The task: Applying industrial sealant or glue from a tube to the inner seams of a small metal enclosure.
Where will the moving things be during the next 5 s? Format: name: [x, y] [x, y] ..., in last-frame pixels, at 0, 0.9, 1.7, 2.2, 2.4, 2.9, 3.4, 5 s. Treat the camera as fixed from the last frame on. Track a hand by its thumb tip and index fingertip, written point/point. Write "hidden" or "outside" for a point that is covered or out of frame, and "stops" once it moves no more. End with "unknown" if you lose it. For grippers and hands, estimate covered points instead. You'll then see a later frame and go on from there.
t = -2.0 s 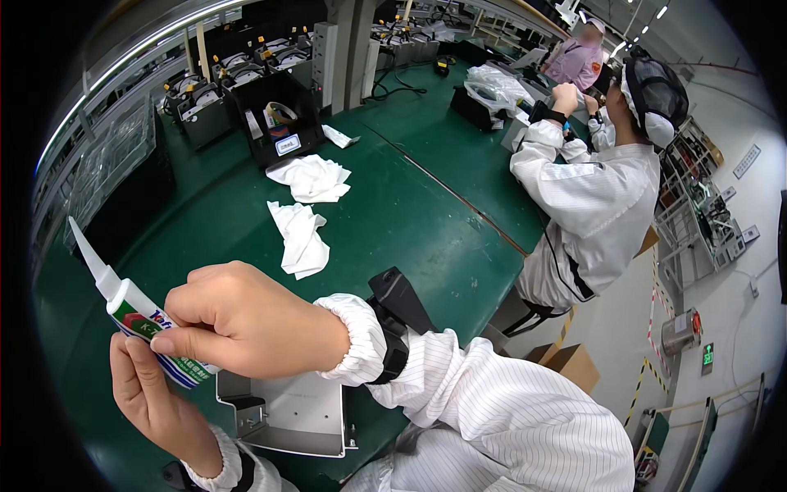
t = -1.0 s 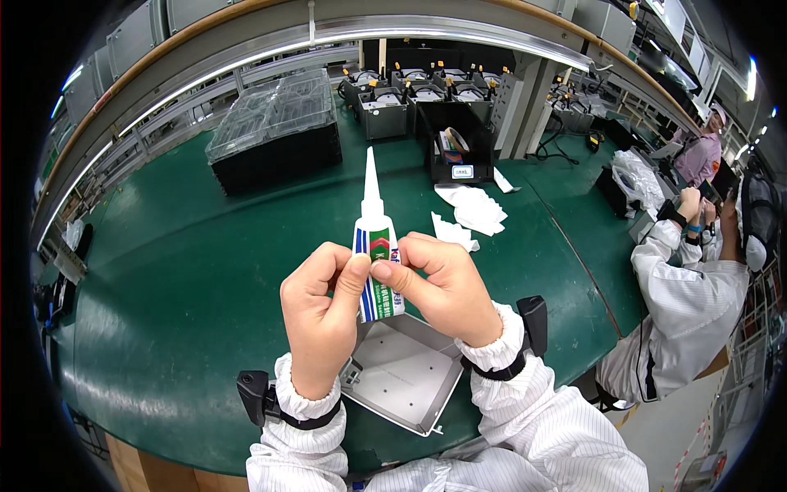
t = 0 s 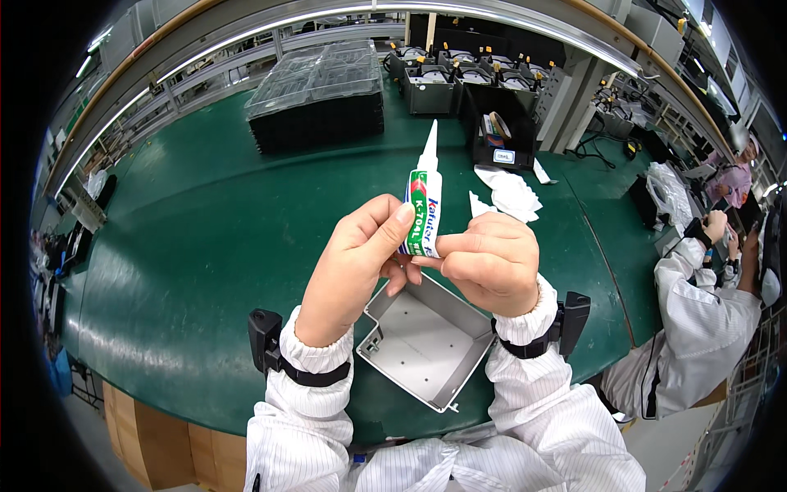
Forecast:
white sealant tube with nozzle: [422, 207] [437, 217] [416, 278] [412, 284] [421, 289] [422, 288] [419, 293] [411, 309]
left hand: [403, 205]/[411, 233] [419, 231]/[418, 230] [410, 227]/[401, 219] [392, 225]/[384, 231] [392, 229]/[382, 237] [398, 235]/[378, 241] [393, 236]/[371, 248] [380, 228]/[362, 260]
right hand: [425, 264]/[442, 260] [445, 211]/[428, 217] [431, 217]/[421, 213] [419, 238]/[417, 221] [425, 246]/[420, 235] [418, 249]/[424, 241] [416, 255]/[422, 246] [391, 281]/[428, 272]

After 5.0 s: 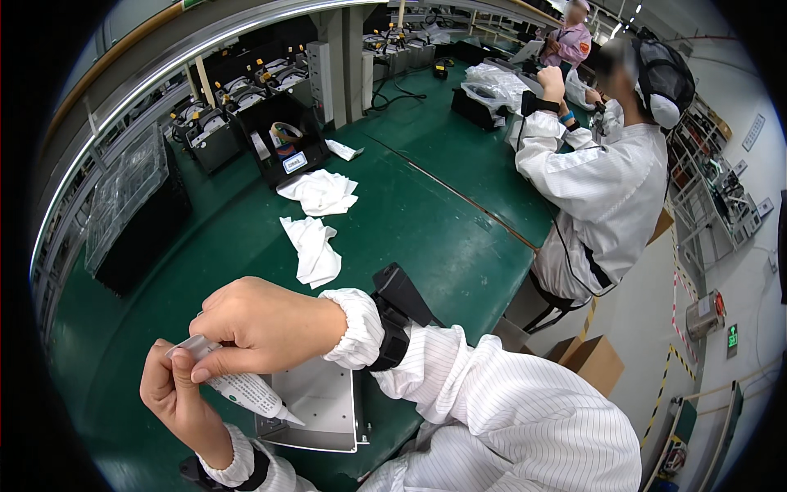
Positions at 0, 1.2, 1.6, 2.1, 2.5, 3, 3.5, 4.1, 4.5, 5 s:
white sealant tube with nozzle: [246, 390] [245, 393] [246, 395] [246, 400] [248, 389] [250, 384] [240, 374] [244, 371] [256, 386] [265, 399]
left hand: [173, 343]/[189, 372] [171, 361]/[177, 359] [167, 352]/[173, 359] [166, 353]/[171, 351] [176, 347]/[175, 348] [183, 346]/[181, 351] [187, 336]/[185, 327] [200, 332]/[197, 329] [216, 351]/[202, 339] [220, 358]/[212, 356]
right hand: [207, 382]/[238, 349] [212, 357]/[203, 361] [210, 353]/[202, 355] [204, 378]/[201, 346] [189, 353]/[208, 334] [194, 344]/[211, 337] [207, 336]/[197, 311] [218, 322]/[213, 319] [230, 329]/[221, 326] [238, 347]/[235, 346]

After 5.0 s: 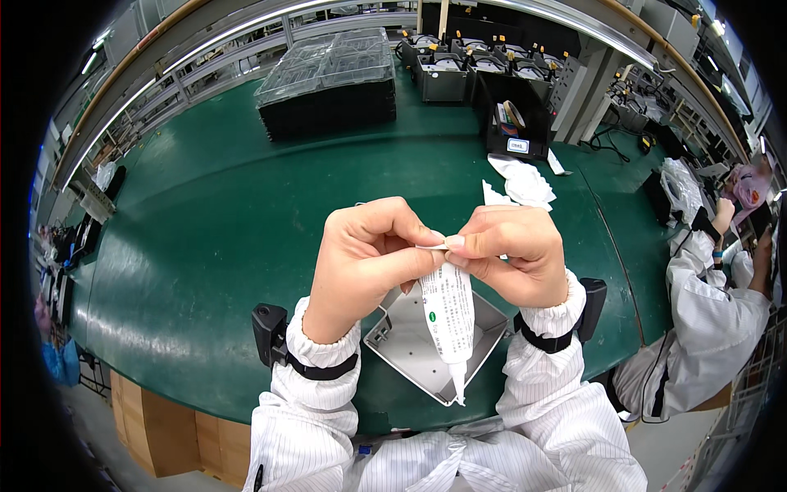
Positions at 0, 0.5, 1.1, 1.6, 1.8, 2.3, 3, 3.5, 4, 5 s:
white sealant tube with nozzle: [449, 314] [446, 304] [443, 296] [449, 283] [449, 281] [432, 282] [439, 280] [439, 294] [407, 277] [417, 290]
left hand: [436, 255]/[430, 249] [435, 234]/[427, 231] [429, 230]/[421, 225] [434, 233]/[428, 211] [440, 232]/[434, 214] [420, 216]/[414, 220] [430, 221]/[422, 229] [428, 229]/[419, 232] [375, 199]/[369, 218] [388, 209]/[379, 224]
right hand: [453, 257]/[458, 255] [451, 247]/[453, 244] [443, 237]/[446, 213] [455, 223]/[454, 212] [452, 225]/[455, 212] [436, 230]/[434, 211] [444, 232]/[443, 232] [445, 240]/[442, 239] [416, 242]/[414, 233] [434, 256]/[441, 245]

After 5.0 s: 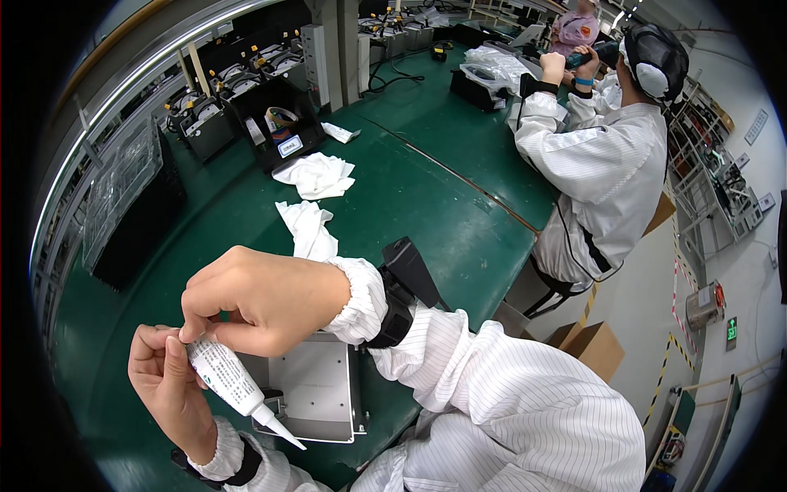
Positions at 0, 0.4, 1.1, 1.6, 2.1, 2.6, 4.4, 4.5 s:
white sealant tube with nozzle: [230, 379] [232, 367] [226, 346] [229, 361] [228, 346] [225, 363] [216, 356] [216, 357]
left hand: [166, 331]/[175, 343] [174, 332]/[174, 341] [177, 323]/[186, 312] [181, 323]/[192, 329] [203, 319]/[187, 304] [198, 337]/[188, 321] [166, 328]/[174, 336] [166, 329]/[174, 337]
right hand: [210, 350]/[209, 335] [196, 345]/[217, 315] [196, 321]/[213, 314] [192, 322]/[219, 321] [190, 300]/[217, 302] [194, 321]/[214, 320] [194, 329]/[196, 316] [194, 331]/[195, 319]

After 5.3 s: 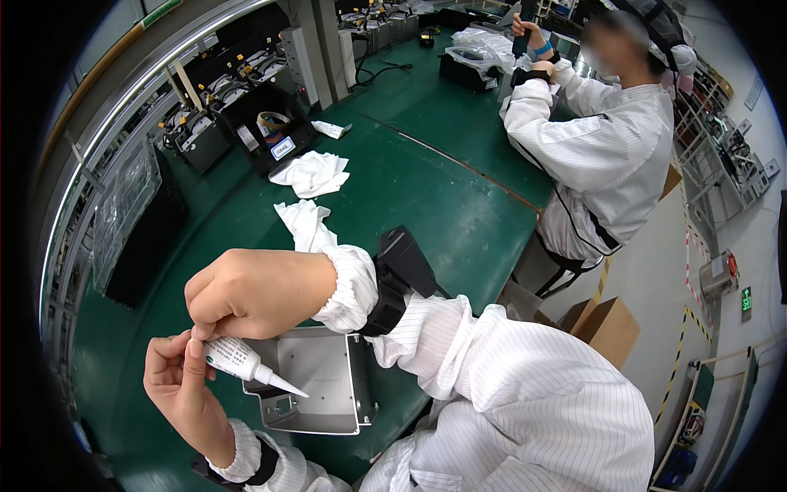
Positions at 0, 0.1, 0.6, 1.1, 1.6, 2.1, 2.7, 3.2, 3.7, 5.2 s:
white sealant tube with nozzle: [236, 358] [237, 358] [236, 365] [229, 354] [238, 352] [237, 349] [241, 338] [227, 324] [228, 329] [216, 358]
left hand: [189, 336]/[192, 339] [192, 337]/[192, 341] [188, 346]/[185, 344] [206, 339]/[195, 333] [213, 338]/[202, 336] [210, 336]/[189, 322] [211, 320]/[210, 315] [195, 304]/[201, 300] [193, 307]/[204, 311] [164, 334]/[187, 309]
right hand: [220, 337]/[222, 330] [222, 338]/[221, 332] [205, 353]/[206, 325] [199, 327]/[204, 317] [209, 332]/[250, 319] [208, 329]/[240, 312] [208, 305]/[245, 295] [190, 294]/[226, 295] [197, 306]/[221, 304] [195, 344]/[208, 325]

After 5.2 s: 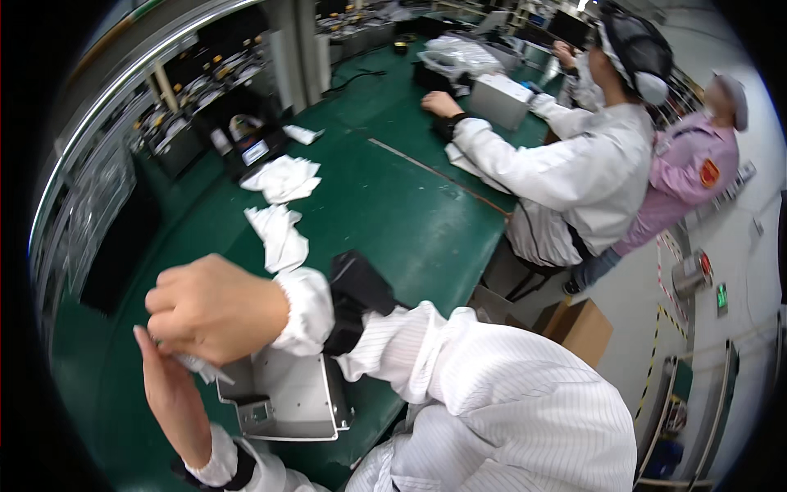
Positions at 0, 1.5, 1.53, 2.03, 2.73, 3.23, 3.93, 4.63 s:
white sealant tube with nozzle: [197, 363] [193, 369] [195, 367] [195, 356] [192, 355] [188, 353] [180, 348] [202, 359]
left hand: [144, 338]/[167, 312] [154, 336]/[183, 337] [151, 335]/[188, 341] [153, 322]/[175, 318] [153, 319]/[169, 311] [151, 318]/[168, 311] [154, 322]/[165, 312] [171, 335]/[168, 328]
right hand: [175, 348]/[189, 328] [176, 350]/[217, 341] [177, 351]/[217, 341] [193, 345]/[196, 327] [191, 338]/[190, 320] [188, 337]/[184, 312] [187, 335]/[182, 314] [212, 359]/[184, 332]

